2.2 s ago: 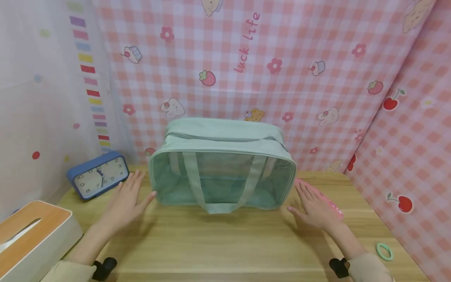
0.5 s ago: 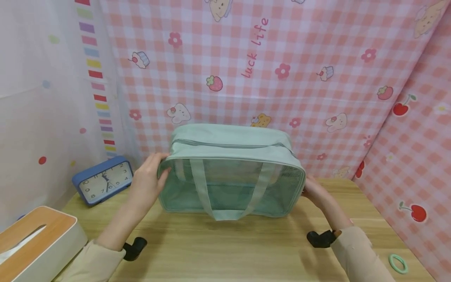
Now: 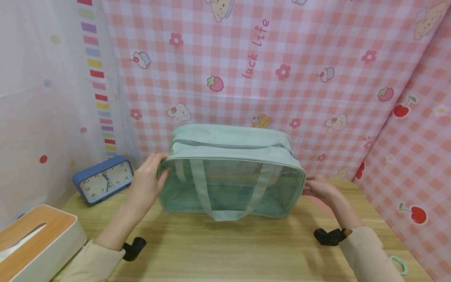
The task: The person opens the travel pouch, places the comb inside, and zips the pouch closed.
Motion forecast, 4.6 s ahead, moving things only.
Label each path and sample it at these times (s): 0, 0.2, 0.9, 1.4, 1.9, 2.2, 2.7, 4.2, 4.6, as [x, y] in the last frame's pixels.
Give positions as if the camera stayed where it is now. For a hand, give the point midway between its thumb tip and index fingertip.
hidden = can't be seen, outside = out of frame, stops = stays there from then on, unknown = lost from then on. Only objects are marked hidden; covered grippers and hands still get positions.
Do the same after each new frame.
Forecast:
right hand: [291, 179] [294, 179] [299, 174] [302, 169] [306, 160] [303, 153] [298, 149] [288, 141] [287, 140]

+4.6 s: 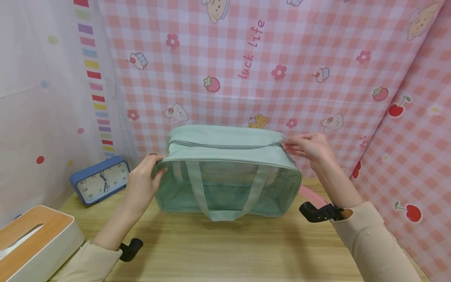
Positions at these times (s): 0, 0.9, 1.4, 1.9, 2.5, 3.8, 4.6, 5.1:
right hand: [283, 140] [270, 140] [265, 139] [261, 139] [252, 139] [239, 142] [229, 143] [221, 143]

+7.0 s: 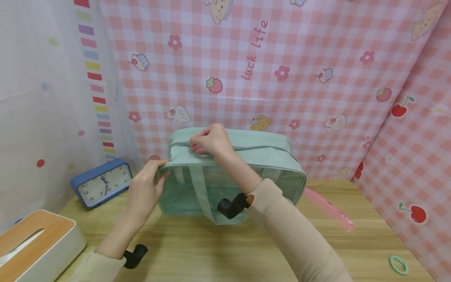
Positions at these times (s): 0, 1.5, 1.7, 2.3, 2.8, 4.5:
left hand: [171, 166] [171, 168] [171, 167] [184, 154] [200, 147] [203, 145]
right hand: [191, 142] [175, 143] [197, 141] [287, 144] [322, 178] unknown

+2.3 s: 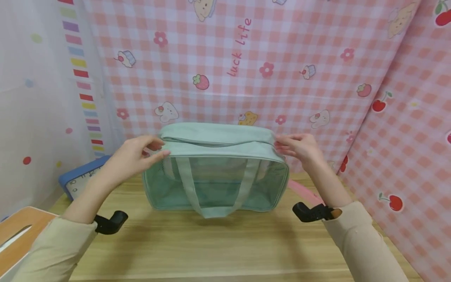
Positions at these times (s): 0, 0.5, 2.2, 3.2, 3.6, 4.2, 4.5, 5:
pink plastic comb: [307, 195] [307, 195] hidden [314, 155] [299, 148] [267, 133] [244, 135] [221, 141]
left hand: [170, 149] [187, 142] [191, 141] [190, 140] unknown
right hand: [271, 139] [305, 171] unknown

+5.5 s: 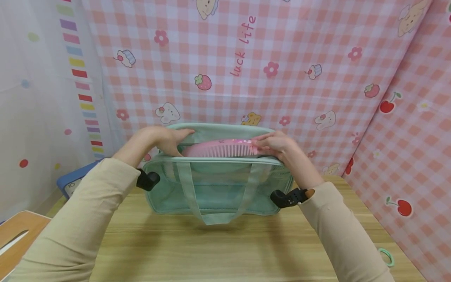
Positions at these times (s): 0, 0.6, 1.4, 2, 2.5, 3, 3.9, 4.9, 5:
pink plastic comb: [221, 149] [230, 191] [230, 191] [230, 191] [230, 191] hidden hidden hidden hidden
right hand: [251, 142] [253, 142] [247, 138] [224, 139] [194, 142] [169, 142] [160, 142] [170, 141] [173, 139]

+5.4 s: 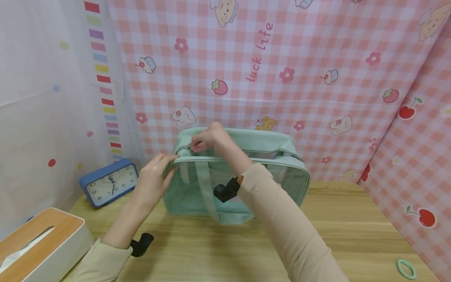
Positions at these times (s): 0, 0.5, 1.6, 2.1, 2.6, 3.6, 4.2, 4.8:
right hand: [194, 141] [196, 141] [203, 141] [203, 136] [193, 136] [206, 145] [193, 141] [202, 148]

